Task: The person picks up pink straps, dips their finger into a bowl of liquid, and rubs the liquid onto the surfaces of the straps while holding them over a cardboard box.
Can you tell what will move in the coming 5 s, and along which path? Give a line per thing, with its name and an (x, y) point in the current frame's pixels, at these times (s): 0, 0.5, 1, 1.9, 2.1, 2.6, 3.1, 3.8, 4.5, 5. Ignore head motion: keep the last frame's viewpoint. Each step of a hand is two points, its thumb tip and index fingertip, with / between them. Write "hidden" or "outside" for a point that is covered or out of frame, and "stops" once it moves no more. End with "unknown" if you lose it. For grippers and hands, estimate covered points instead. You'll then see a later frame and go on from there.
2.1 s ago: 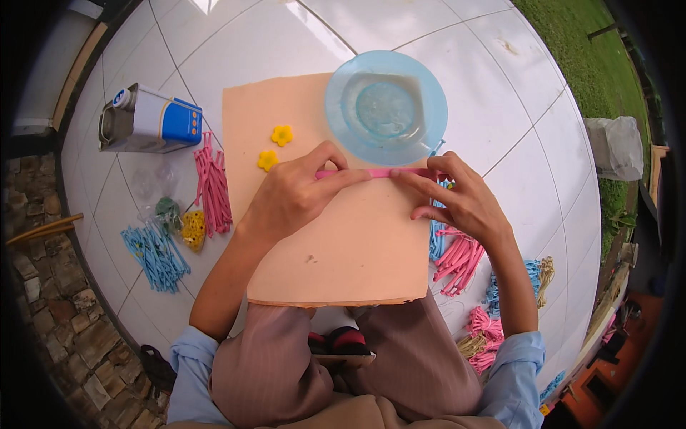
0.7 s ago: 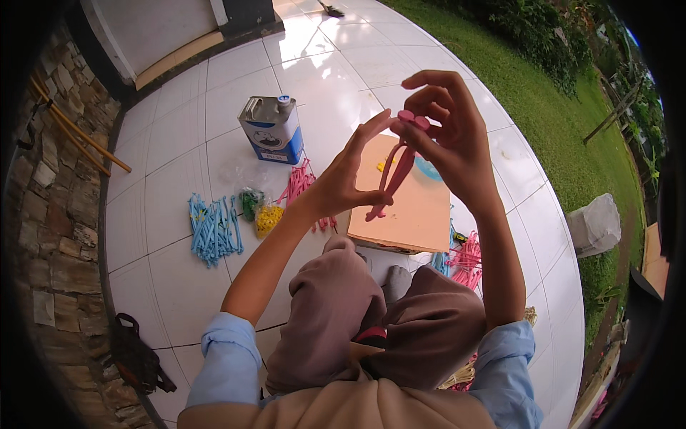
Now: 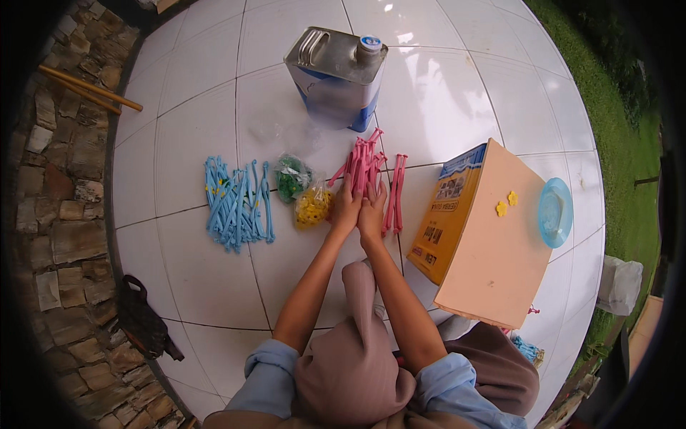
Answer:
pink sandal straps: hidden hidden (544, 315) (563, 316) (593, 344) (600, 375) (581, 363) (578, 349) (576, 325) (568, 330)
left hand: (358, 188)/(347, 170) (471, 235)/(478, 199) (545, 324)/(545, 317) (557, 312)/(551, 311) (589, 345)/(599, 332) (588, 389)/(588, 376) (576, 369)/(569, 359) unknown
right hand: (365, 195)/(380, 181) (472, 240)/(490, 198) (549, 310)/(557, 303) (565, 325)/(575, 323) (579, 347)/(598, 340) unknown

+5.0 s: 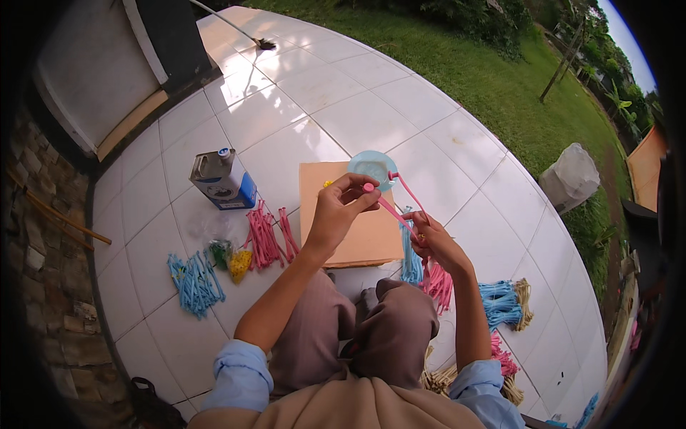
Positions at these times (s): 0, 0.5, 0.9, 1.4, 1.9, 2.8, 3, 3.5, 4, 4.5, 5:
pink sandal straps: (409, 222) (427, 232) (426, 218) (404, 206) (389, 202) (386, 203) (386, 203) (380, 204) (381, 205) (389, 203) (401, 212)
left hand: (377, 193)/(376, 184) (390, 218)/(388, 200) (412, 194)/(428, 185) (362, 214)/(367, 207) (355, 217)/(364, 204) (355, 219)/(364, 205) (356, 217)/(366, 204) (356, 216)/(366, 203) (356, 215)/(366, 202) (355, 216)/(364, 205) (351, 192)/(350, 179)
right hand: (420, 212)/(410, 215) (431, 215)/(395, 228) (407, 234)/(403, 225) (408, 218)/(404, 193) (394, 214)/(398, 196) (390, 216)/(383, 183) (391, 217)/(382, 184) (391, 218)/(381, 198) (395, 217)/(381, 207) (399, 212)/(399, 199) (432, 219)/(445, 192)

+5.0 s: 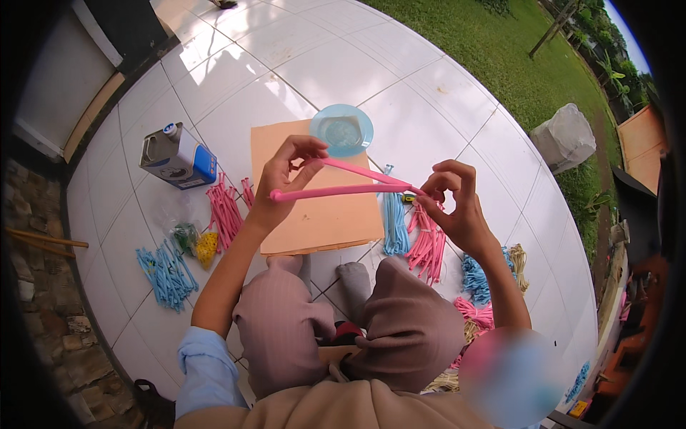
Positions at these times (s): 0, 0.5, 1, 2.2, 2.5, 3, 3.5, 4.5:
pink sandal straps: (381, 187) (381, 241) (451, 219) (436, 211) (403, 186) (374, 173) stops
left hand: (312, 162)/(310, 145) (413, 233)/(436, 235) (464, 233)/(464, 211) (357, 167)/(350, 159) (322, 186)/(330, 177) (310, 190)/(329, 181) (309, 191)/(329, 179) (304, 194)/(326, 178)
right hand: (422, 195)/(441, 160) (454, 155)/(444, 129) (430, 233)/(435, 184) (476, 175)/(449, 160) (417, 145)/(398, 143) (386, 136)/(374, 139) (384, 141)/(386, 141) (381, 161)/(392, 137)

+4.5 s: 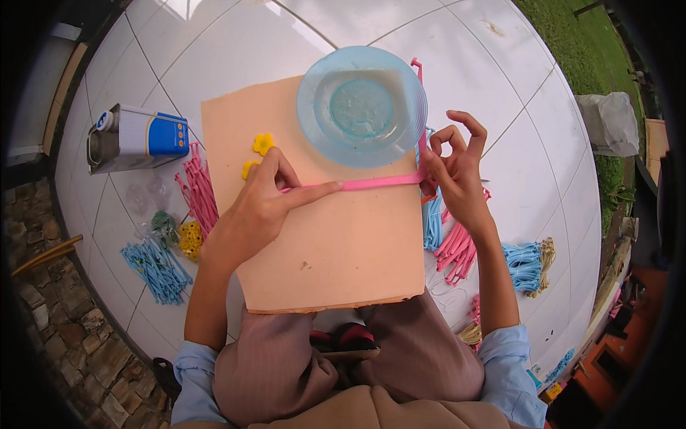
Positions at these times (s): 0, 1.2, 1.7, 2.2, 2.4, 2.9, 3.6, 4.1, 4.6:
pink sandal straps: (409, 179) (403, 182) (389, 182) (426, 190) (474, 265) hidden (180, 238) (194, 211) hidden
left hand: (297, 207)/(334, 184) (308, 209)/(336, 185) (309, 208)/(336, 185) (328, 214)/(350, 199) (339, 241)/(352, 232) unknown
right hand: (427, 153)/(450, 112) (427, 166)/(409, 163) (420, 171)/(395, 178) (436, 180)/(464, 158) (488, 251)/(531, 216) unknown

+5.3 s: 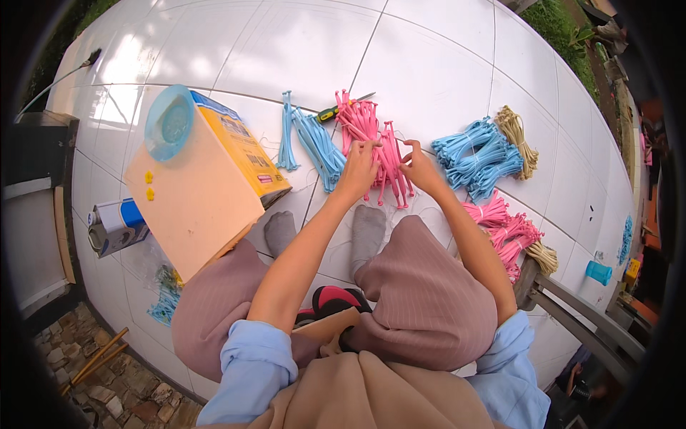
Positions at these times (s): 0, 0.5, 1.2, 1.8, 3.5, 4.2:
pink sandal straps: (392, 163) (403, 149) (407, 109) (333, 176) (208, 187) (217, 135)
left hand: (378, 162)/(381, 149) (374, 137)/(381, 124) (439, 119)/(450, 106) (361, 236)/(340, 199) (162, 221)/(145, 199) (194, 175)/(192, 167)
right hand: (399, 163)/(403, 144) (421, 146)/(438, 128) (541, 23)/(571, 4) (425, 42)/outside (217, 188)/(209, 125) (234, 138)/(217, 104)

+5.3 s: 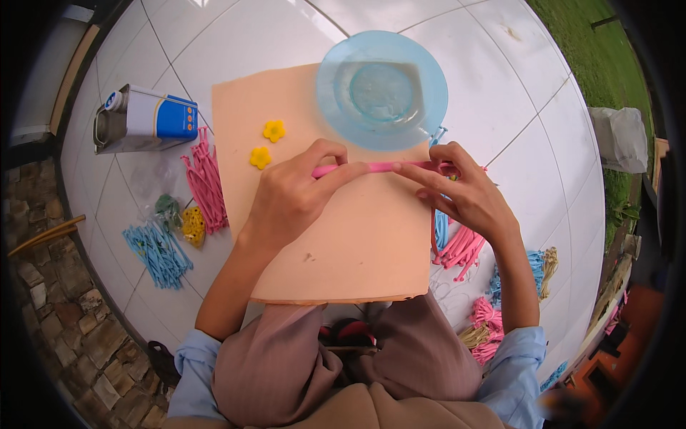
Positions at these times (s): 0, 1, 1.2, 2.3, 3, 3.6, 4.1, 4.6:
pink sandal straps: (391, 167) (397, 166) (415, 170) (488, 302) (552, 358) (609, 380) (589, 383) (560, 357)
left hand: (343, 183)/(357, 168) (342, 180)/(357, 167) (345, 182)/(358, 172) (356, 262)/(379, 210) (451, 323)/(522, 381) unknown
right hand: (422, 197)/(402, 167) (419, 193)/(413, 166) (435, 188)/(456, 152) (493, 307)/(499, 287) (603, 358)/(619, 313) (545, 396)/(611, 334) (565, 384)/(565, 351) (575, 378)/(620, 335)

